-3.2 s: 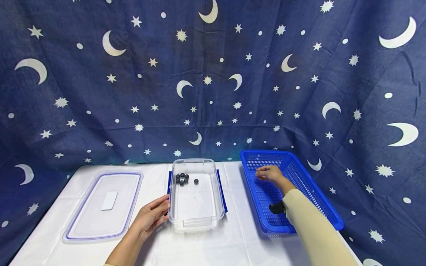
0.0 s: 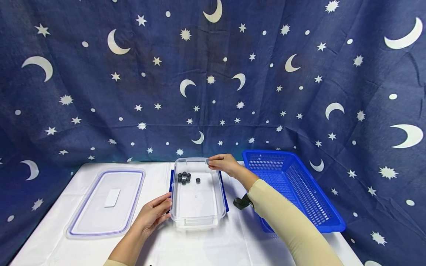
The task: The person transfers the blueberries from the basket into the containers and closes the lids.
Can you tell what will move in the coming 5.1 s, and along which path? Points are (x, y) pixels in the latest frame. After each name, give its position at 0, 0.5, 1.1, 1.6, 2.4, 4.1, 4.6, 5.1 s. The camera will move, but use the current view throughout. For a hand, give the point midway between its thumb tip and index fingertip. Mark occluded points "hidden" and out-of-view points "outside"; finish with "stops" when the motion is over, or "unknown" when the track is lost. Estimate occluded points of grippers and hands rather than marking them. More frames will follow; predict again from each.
dark round blueberry: (208, 161) (196, 164) (193, 176) (190, 183) stops
right hand: (210, 162) (197, 165) (194, 177) (194, 174) (218, 172) (175, 154) unknown

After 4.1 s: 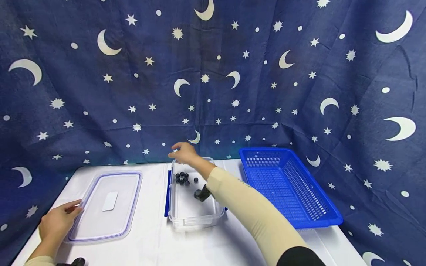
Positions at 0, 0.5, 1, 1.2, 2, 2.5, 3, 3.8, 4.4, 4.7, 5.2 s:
clear plastic lid with blue seal: (106, 204) (106, 204) (107, 203) (109, 200) (144, 180) (174, 176) (189, 177) (196, 179) (195, 174) stops
left hand: (77, 208) (78, 207) (78, 206) (78, 203) (115, 183) (145, 177) (161, 177) (167, 178) (166, 173) stops

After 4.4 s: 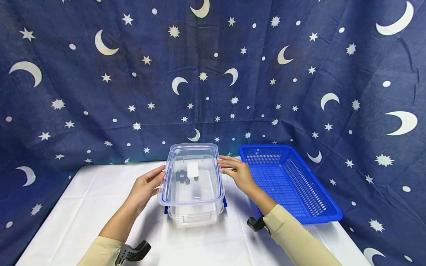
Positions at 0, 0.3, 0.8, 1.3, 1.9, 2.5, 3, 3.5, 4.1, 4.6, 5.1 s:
clear plastic lid with blue seal: (192, 172) (193, 170) (193, 169) (193, 167) (193, 161) (192, 157) (192, 154) (192, 153) (191, 154) (191, 156) (193, 160)
left hand: (164, 171) (166, 171) (166, 170) (165, 169) (165, 169) (163, 162) (163, 160) (164, 159) (164, 157) (163, 156) (167, 159)
right hand: (220, 167) (222, 166) (221, 165) (222, 163) (223, 160) (221, 158) (220, 156) (221, 155) (221, 154) (219, 156) (220, 158)

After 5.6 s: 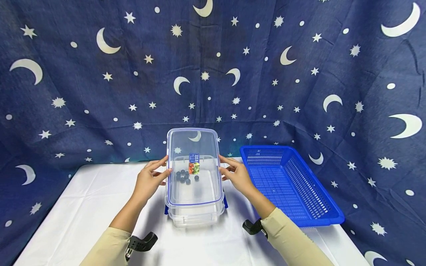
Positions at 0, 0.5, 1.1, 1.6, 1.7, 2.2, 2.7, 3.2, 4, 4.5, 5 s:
clear plastic lid with blue seal: (194, 165) (194, 172) (194, 177) (194, 179) (194, 179) (195, 180) (194, 180) stops
left hand: (170, 163) (172, 170) (174, 176) (173, 177) stops
right hand: (220, 163) (219, 169) (219, 174) (218, 175) (218, 175) (218, 176) stops

